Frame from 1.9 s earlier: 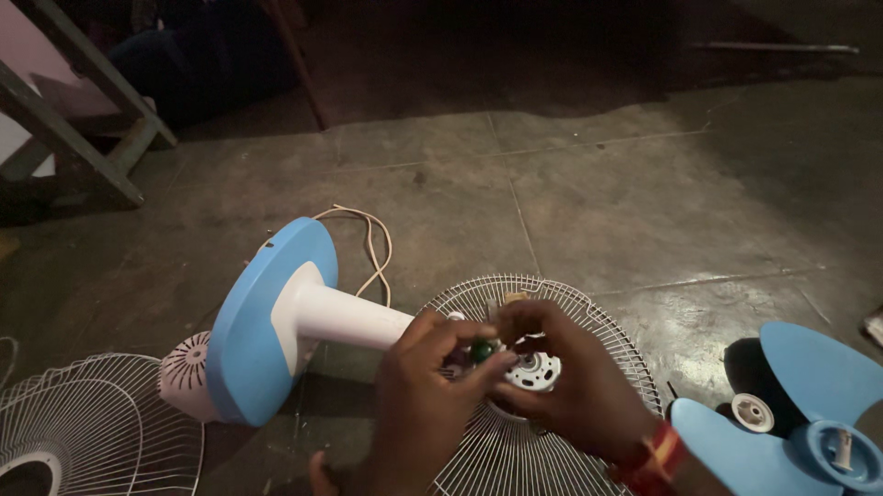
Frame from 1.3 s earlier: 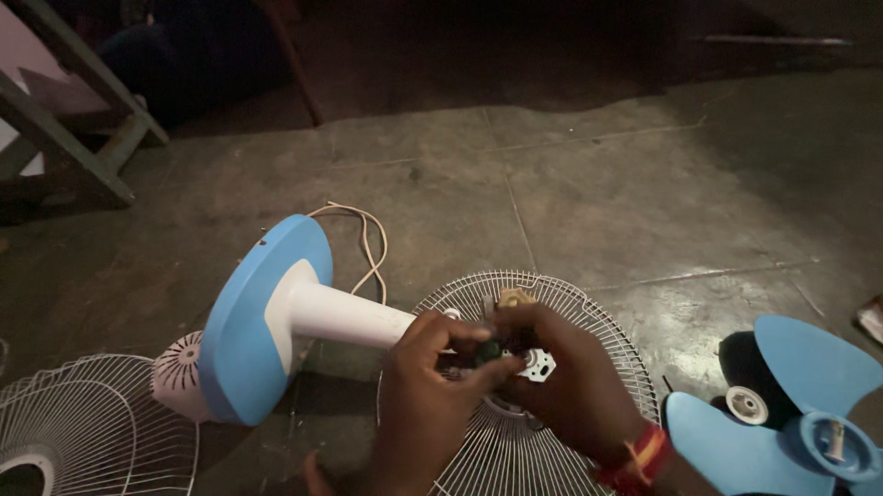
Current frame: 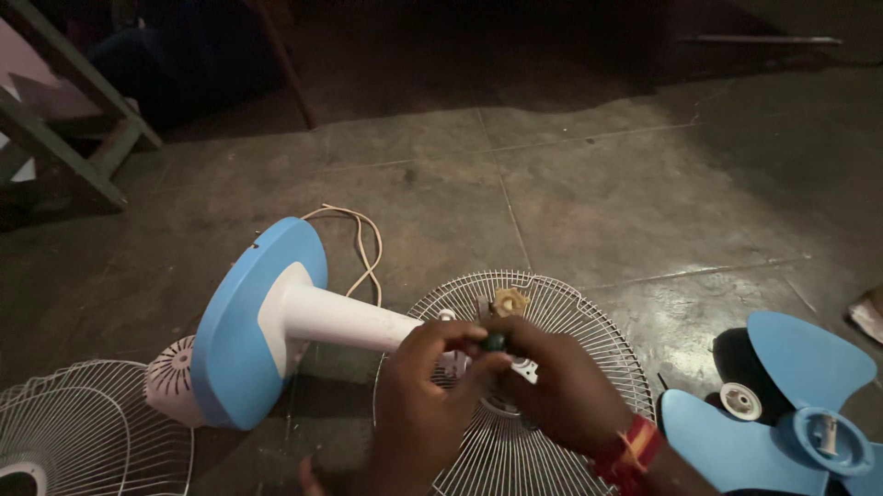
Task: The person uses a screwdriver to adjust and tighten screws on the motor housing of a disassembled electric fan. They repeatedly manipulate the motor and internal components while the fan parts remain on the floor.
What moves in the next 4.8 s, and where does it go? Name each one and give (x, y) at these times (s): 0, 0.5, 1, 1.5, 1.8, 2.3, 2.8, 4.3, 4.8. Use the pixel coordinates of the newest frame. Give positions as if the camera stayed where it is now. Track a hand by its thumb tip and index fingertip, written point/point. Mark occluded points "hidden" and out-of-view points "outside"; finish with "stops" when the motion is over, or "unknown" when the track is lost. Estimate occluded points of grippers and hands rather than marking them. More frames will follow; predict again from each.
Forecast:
green-handled screwdriver: (493, 343) (549, 327) (536, 348) (520, 360) (530, 359) (531, 354) (558, 345) (546, 336) (549, 338)
left hand: (497, 364)/(476, 337) (493, 404)/(475, 352) (507, 407)/(474, 337) (502, 398)/(472, 336) (493, 390)/(480, 341) (484, 398)/(476, 383) (480, 395)/(479, 391) (481, 401)/(466, 393) (486, 399)/(476, 401)
right hand: (486, 374)/(476, 321) (524, 346)/(534, 332) (511, 360)/(517, 357) (509, 364)/(510, 348) (510, 363)/(514, 357) (519, 362)/(516, 351) (531, 358)/(541, 364) (528, 349)/(553, 359) (523, 347)/(548, 360)

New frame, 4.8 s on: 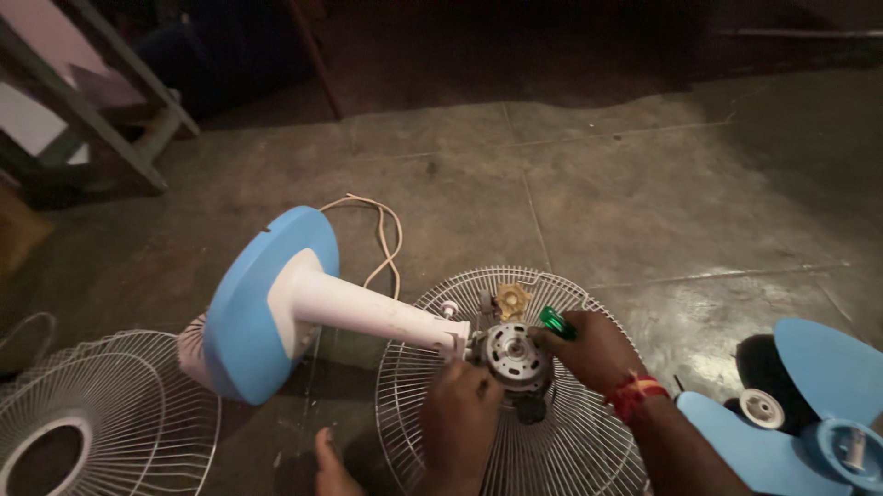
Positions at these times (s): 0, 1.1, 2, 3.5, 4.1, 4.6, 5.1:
green-handled screwdriver: (559, 325) (555, 322) (570, 336) (542, 335) stops
left hand: (492, 381)/(483, 383) (488, 398)/(466, 396) (482, 400)/(466, 381) (479, 414)/(454, 379) (483, 384)/(477, 381) (475, 378)/(470, 371) (477, 385)/(468, 369)
right hand: (532, 333)/(557, 347) (531, 332)/(545, 325) (537, 350)/(557, 335) (560, 360)/(551, 326) (554, 369)/(540, 344) stops

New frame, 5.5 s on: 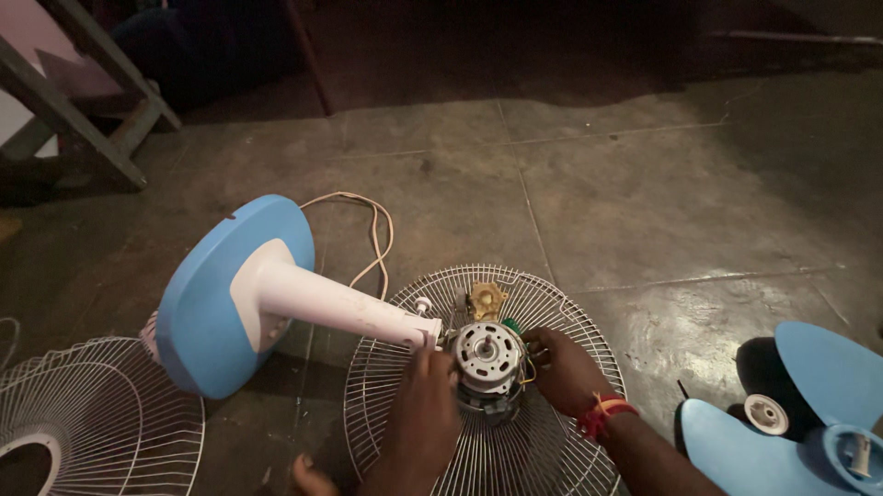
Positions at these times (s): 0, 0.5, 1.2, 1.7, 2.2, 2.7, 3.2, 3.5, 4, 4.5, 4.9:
green-handled screwdriver: (515, 329) (515, 329) (515, 329) (515, 329) (515, 329) (515, 329) (515, 329) (527, 341) (544, 317) (538, 345) (544, 347)
left hand: (450, 375)/(446, 363) (456, 379)/(450, 353) (456, 379)/(436, 344) (456, 379)/(451, 345) (455, 374)/(448, 365) (457, 388)/(460, 384) (459, 393)/(449, 378) (485, 383)/(452, 338) (494, 407)/(442, 335) (518, 456)/(455, 364) (505, 457)/(420, 386)
right hand: (532, 370)/(518, 345) (531, 370)/(520, 344) (529, 369)/(521, 343) (530, 368)/(519, 343) (527, 366)/(517, 343) (535, 369)/(526, 329) (534, 360)/(543, 326) (531, 369)/(536, 341) (537, 335)/(536, 337) (520, 383)/(525, 376) (531, 386)/(546, 366)

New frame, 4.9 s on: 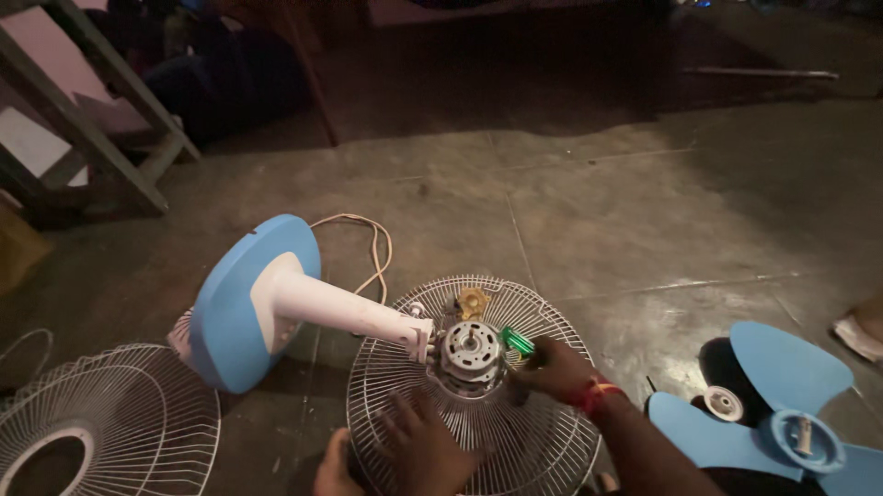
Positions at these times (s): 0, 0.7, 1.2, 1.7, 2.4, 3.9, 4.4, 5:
green-handled screwdriver: (523, 344) (524, 347) (525, 342) (530, 341) (576, 301) (523, 325) (503, 348) (503, 355)
left hand: (489, 444)/(411, 383) (498, 448)/(422, 387) (496, 449)/(421, 388) (493, 443)/(420, 385) (479, 396)/(426, 361) (465, 423)/(446, 392) (470, 427)/(440, 380) (467, 424)/(437, 389)
right hand: (512, 381)/(528, 364) (501, 377)/(534, 349) (505, 379)/(530, 353) (503, 375)/(529, 349) (510, 427)/(413, 364) (521, 343)/(513, 354) (495, 373)/(491, 371) (498, 376)/(507, 381)

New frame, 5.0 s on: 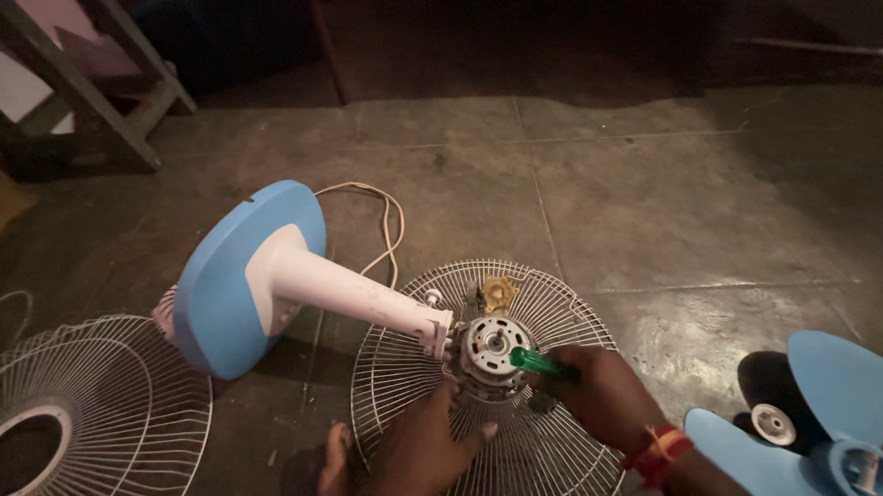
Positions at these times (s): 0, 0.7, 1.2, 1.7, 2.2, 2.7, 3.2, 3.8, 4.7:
green-handled screwdriver: (549, 366) (525, 386) (522, 386) (571, 343) (564, 328) (546, 378) stops
left hand: (491, 431)/(456, 386) (499, 436)/(458, 384) (498, 434)/(455, 381) (473, 421)/(451, 376) (442, 383)/(395, 353) (321, 379)/(352, 366) (282, 384)/(314, 367) (289, 398)/(325, 373) (419, 376)/(386, 345)
right hand: (528, 380)/(537, 385) (532, 392)/(519, 384) (524, 385)/(521, 375) (554, 348)/(561, 330) (561, 362)/(570, 331) (630, 347)/(600, 337) (633, 336)/(588, 325) (648, 339)/(603, 332) (553, 379)/(565, 353)

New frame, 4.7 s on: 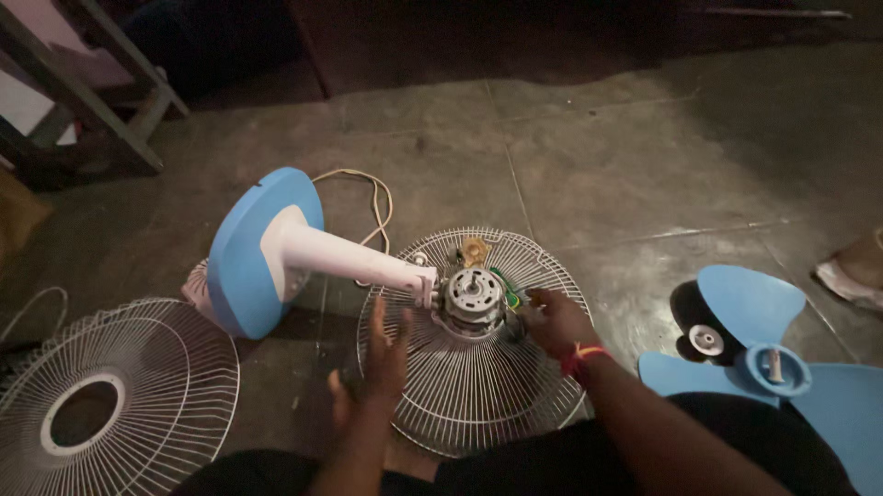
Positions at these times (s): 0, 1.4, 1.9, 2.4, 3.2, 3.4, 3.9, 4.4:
green-handled screwdriver: (513, 296) (506, 267) (499, 281) (499, 286) (500, 297) (497, 280) (499, 280) (491, 279)
left hand: (405, 317)/(377, 299) (442, 325)/(438, 320) (464, 293)/(453, 267) (500, 243)/(517, 217) (503, 275)/(515, 242) (517, 281)/(506, 253) (511, 288)/(498, 255) (487, 278)/(497, 252)
right hand: (521, 314)/(531, 293) (489, 289)/(494, 267) (489, 290)/(480, 281) (490, 313)/(475, 278) (502, 291)/(491, 264) (496, 302)/(493, 266) (490, 296)/(490, 276) (486, 297)/(487, 276)

